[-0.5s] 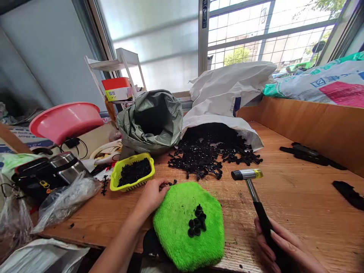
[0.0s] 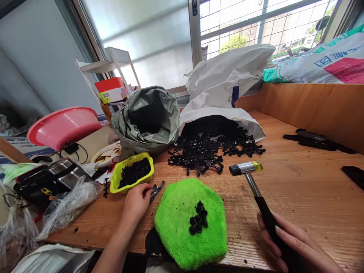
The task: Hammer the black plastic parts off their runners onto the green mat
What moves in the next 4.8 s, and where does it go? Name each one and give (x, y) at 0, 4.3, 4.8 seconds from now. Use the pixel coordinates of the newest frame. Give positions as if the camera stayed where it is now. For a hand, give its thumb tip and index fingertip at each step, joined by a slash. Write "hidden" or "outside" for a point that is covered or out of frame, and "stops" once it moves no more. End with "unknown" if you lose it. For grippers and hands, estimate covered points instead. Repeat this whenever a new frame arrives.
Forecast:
black plastic runner with parts: (156, 191) (177, 210) (175, 210)
left hand: (153, 189)/(155, 189) (182, 205)/(175, 201) (178, 207)/(175, 202)

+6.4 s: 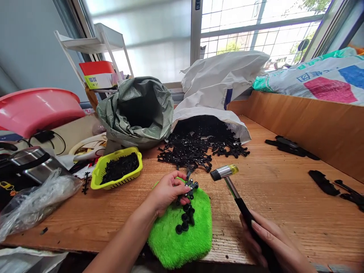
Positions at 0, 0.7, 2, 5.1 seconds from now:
small mallet with black handle: (239, 203) (242, 203) (226, 195) hidden
black plastic runner with parts: (188, 187) (184, 184) (181, 183) (151, 193)
left hand: (195, 189)/(186, 180) (189, 182)/(179, 177) (185, 182)/(177, 178) (153, 199)/(157, 191)
right hand: (249, 219)/(242, 230) (251, 218)/(243, 228) (239, 216)/(229, 210) unknown

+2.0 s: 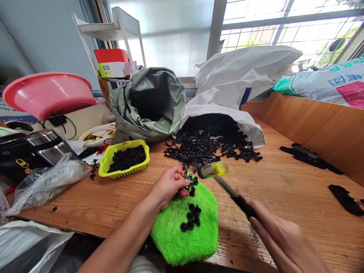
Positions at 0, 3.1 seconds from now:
black plastic runner with parts: (189, 181) (159, 189)
left hand: (194, 182)/(185, 177) (161, 194)/(164, 187)

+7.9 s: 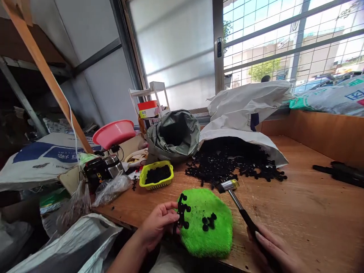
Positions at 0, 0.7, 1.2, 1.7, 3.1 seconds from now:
small mallet with black handle: (243, 214) (213, 221) (250, 218) (292, 215) (288, 215)
black plastic runner with parts: (183, 212) (181, 227) (81, 240) hidden hidden
left hand: (183, 216)/(183, 209) (184, 228)/(181, 222) (84, 243)/(86, 240) (147, 198)/(148, 196) (207, 210)/(207, 214)
right hand: (260, 238)/(253, 241) (231, 240)/(222, 235) unknown

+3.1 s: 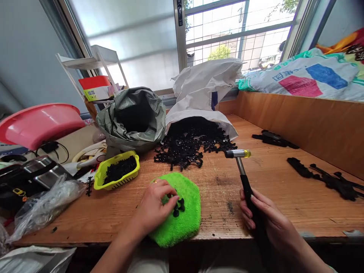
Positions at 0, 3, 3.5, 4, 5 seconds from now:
black plastic runner with parts: hidden (161, 174) (159, 175) (161, 178) (167, 188)
left hand: (177, 196)/(178, 200) (157, 177)/(165, 178) (161, 177)/(164, 178) (159, 180)/(159, 180) (170, 185)/(172, 179)

